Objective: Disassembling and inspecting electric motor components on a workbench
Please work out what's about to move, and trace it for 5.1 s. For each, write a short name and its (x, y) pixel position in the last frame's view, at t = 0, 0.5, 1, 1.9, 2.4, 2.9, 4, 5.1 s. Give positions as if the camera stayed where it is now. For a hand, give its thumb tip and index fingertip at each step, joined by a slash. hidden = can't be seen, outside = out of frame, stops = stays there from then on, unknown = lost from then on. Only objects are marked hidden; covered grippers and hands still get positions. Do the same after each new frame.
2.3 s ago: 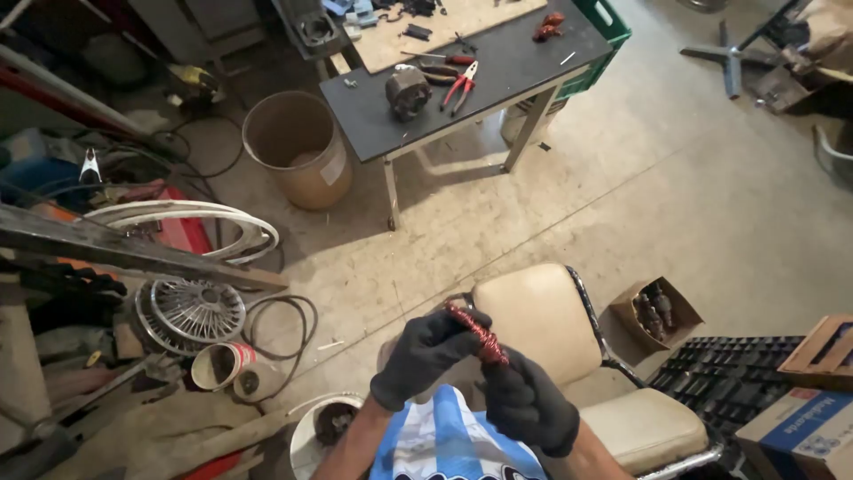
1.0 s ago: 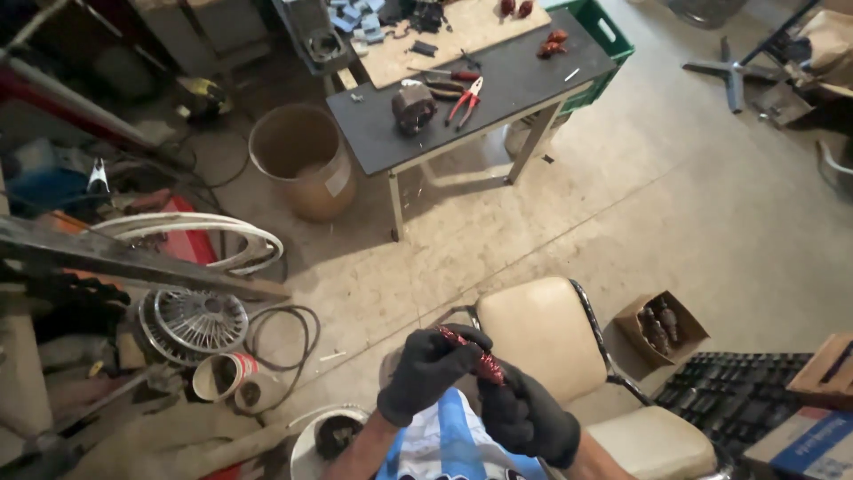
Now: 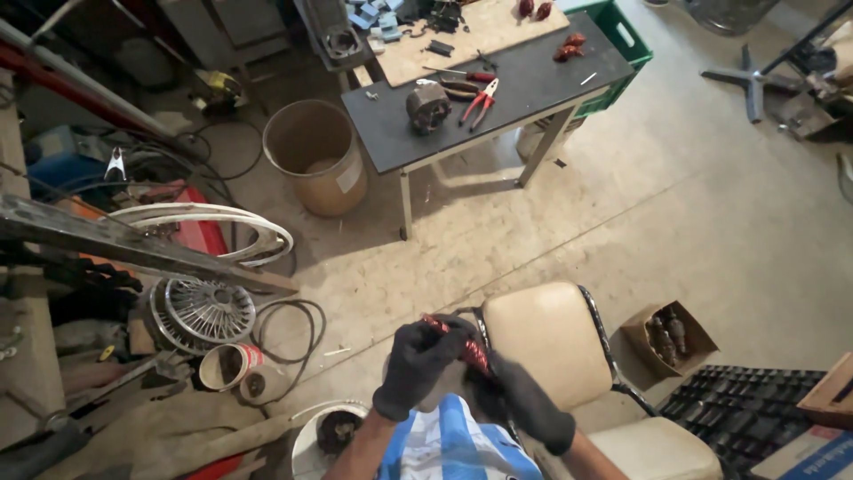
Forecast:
coiled copper wire bundle: (464, 344) (451, 322) (427, 281) (399, 237) (428, 222) (462, 169) (479, 143) (480, 105)
left hand: (465, 332)/(473, 334) (450, 310)/(458, 314) (428, 264)/(431, 274) (402, 223)/(407, 233) (431, 195)/(433, 199) (467, 149)/(466, 158) (480, 130)/(470, 145) (480, 93)/(459, 102)
right hand: (483, 363)/(493, 375) (465, 353)/(464, 354) (450, 322)/(445, 296) (410, 256)/(403, 274) (440, 240)/(440, 248) (476, 189)/(489, 216) (484, 163)/(484, 163) (491, 128)/(495, 154)

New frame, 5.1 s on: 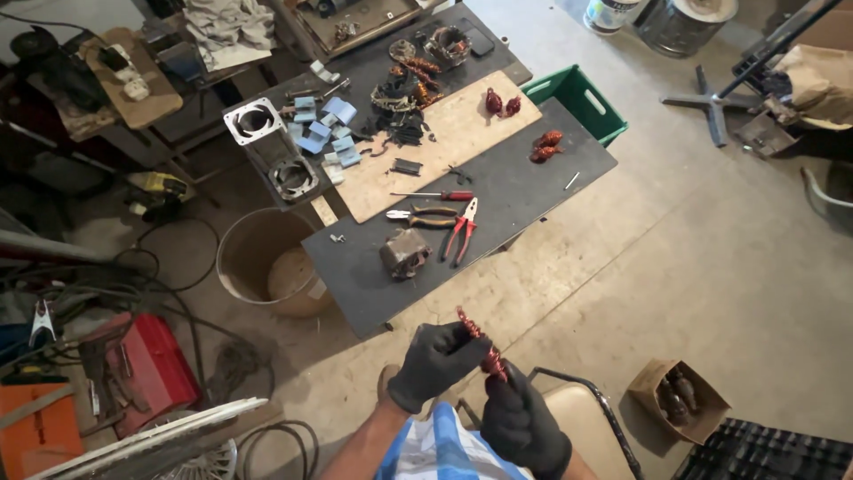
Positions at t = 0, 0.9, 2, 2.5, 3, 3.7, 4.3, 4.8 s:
coiled copper wire bundle: (485, 347) (466, 351) (451, 311) (434, 286) (422, 265) (416, 262) (430, 251) (453, 301)
left hand: (486, 344)/(461, 358) (471, 332)/(453, 351) (449, 297)/(461, 307) (432, 281)/(436, 283) (419, 261)/(423, 247) (415, 250)/(423, 252) (437, 262)/(429, 261) (437, 243)/(420, 234)
right hand: (502, 368)/(513, 408) (481, 365)/(490, 399) (467, 341)/(459, 347) (455, 303)/(439, 324) (437, 287)/(448, 308) (430, 286)/(439, 305) (420, 248)/(427, 237) (473, 266)/(467, 280)

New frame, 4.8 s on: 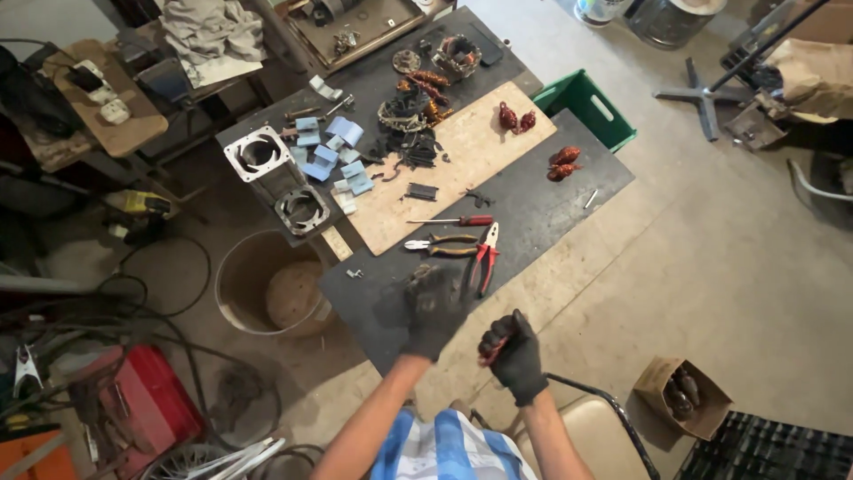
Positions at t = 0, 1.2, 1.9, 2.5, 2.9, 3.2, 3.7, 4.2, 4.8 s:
coiled copper wire bundle: (494, 349) (485, 367) (502, 355) (526, 385) (525, 385) (515, 394) (487, 403) (489, 394) (474, 373)
left hand: (480, 293)/(459, 282) (462, 269)/(450, 273) (458, 272)/(448, 269) (461, 270)/(450, 265) (466, 280)/(452, 265) (490, 360)/(495, 352) (465, 399)/(467, 408) (472, 387)/(468, 388) (463, 380)/(452, 381)
right hand: (513, 310)/(508, 326) (479, 340)/(480, 351) (483, 359)/(494, 371) (507, 389)/(520, 409) (501, 392)/(528, 412) (498, 411)/(498, 411) (489, 418)/(478, 384) (488, 411)/(486, 393) (471, 387)/(467, 367)

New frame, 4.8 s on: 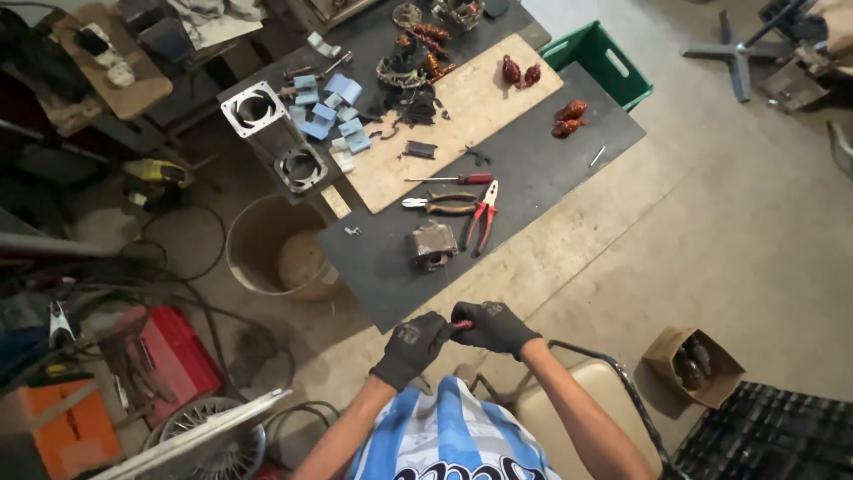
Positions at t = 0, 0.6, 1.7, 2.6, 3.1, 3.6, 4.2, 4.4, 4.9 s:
coiled copper wire bundle: (460, 325) (449, 301) (458, 291) (447, 294) (469, 415) (441, 302) (468, 297) (459, 281) hidden
left hand: (449, 332)/(438, 333) (443, 292)/(435, 304) (390, 236)/(394, 237) (427, 223)/(423, 227) (424, 219)/(426, 225) (426, 214)/(429, 218) (427, 234)/(428, 236) (425, 233)/(427, 234) (436, 222)/(429, 223)
right hand: (456, 339)/(454, 320) (436, 312)/(440, 296) (453, 290)/(451, 296) (438, 293)/(438, 297) (469, 397)/(467, 402) (430, 302)/(449, 292) (453, 285)/(454, 292) (444, 270)/(443, 279) (446, 251)/(439, 259)

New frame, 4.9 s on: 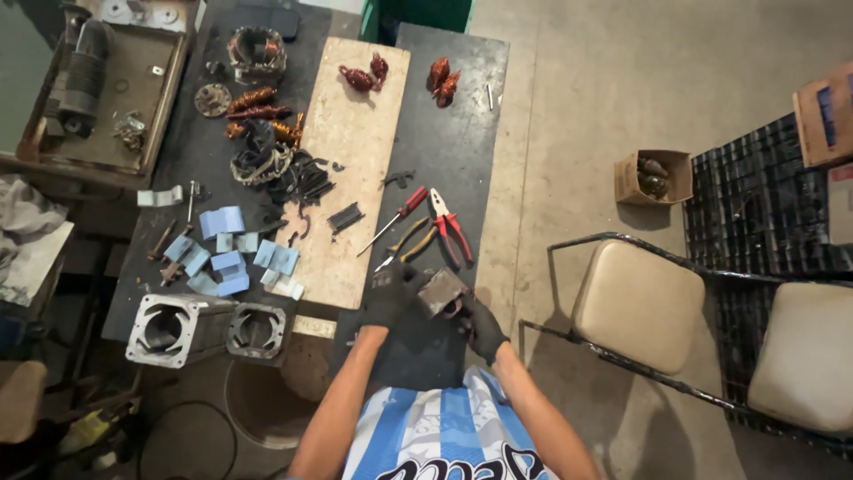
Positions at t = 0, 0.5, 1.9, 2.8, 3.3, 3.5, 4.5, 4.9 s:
coiled copper wire bundle: hidden hidden (551, 350) (651, 337) (645, 358) (630, 372) (600, 400) (596, 388)
left hand: (429, 272)/(420, 276) (418, 272)/(413, 274) (480, 354)/(477, 340) (516, 325)/(490, 326) (649, 360)/(641, 360) (644, 382)/(648, 362) (603, 401)/(612, 384) (598, 395)/(600, 376)
right hand: (455, 286)/(454, 295) (453, 295)/(454, 300) (532, 344)/(533, 349) (655, 363)/(654, 315) (667, 383)/(676, 349) (651, 375)/(638, 377) (632, 416)/(622, 434) (620, 413)/(604, 400)

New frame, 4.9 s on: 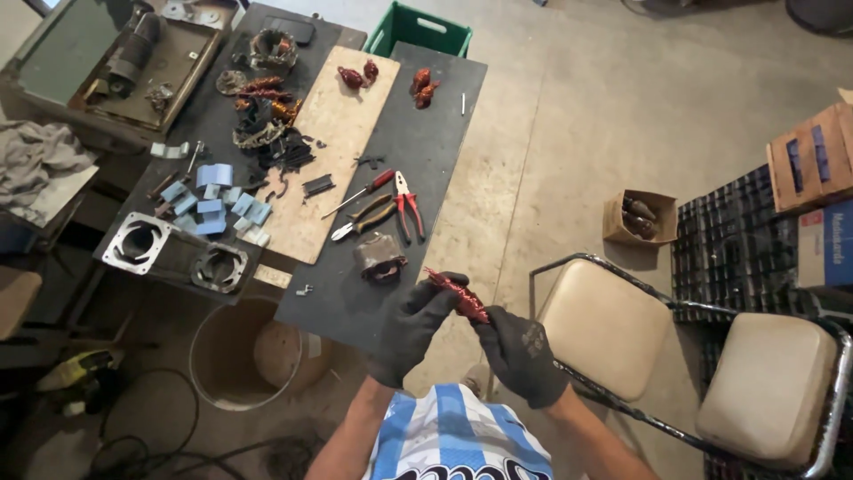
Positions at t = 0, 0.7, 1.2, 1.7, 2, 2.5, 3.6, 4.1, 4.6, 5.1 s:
coiled copper wire bundle: (461, 297) (466, 293) (469, 294) (466, 298) (458, 293) (458, 301) (504, 312) (538, 302) (531, 220) (483, 154)
left hand: (453, 292)/(463, 283) (468, 287)/(474, 275) (464, 288)/(469, 284) (463, 288)/(466, 283) (454, 280)/(459, 280) (445, 294)/(457, 286) (505, 308)/(508, 297) (538, 293)/(546, 288) (530, 197)/(538, 202) (472, 132)/(480, 148)
right hand: (482, 325)/(476, 320) (486, 295)/(499, 333) (493, 304)/(513, 336) (483, 302)/(475, 324) (476, 311)/(475, 323) (487, 315)/(478, 329) (518, 323)/(526, 354) (556, 299)/(569, 336) (556, 224)/(556, 267) (503, 178)/(497, 176)

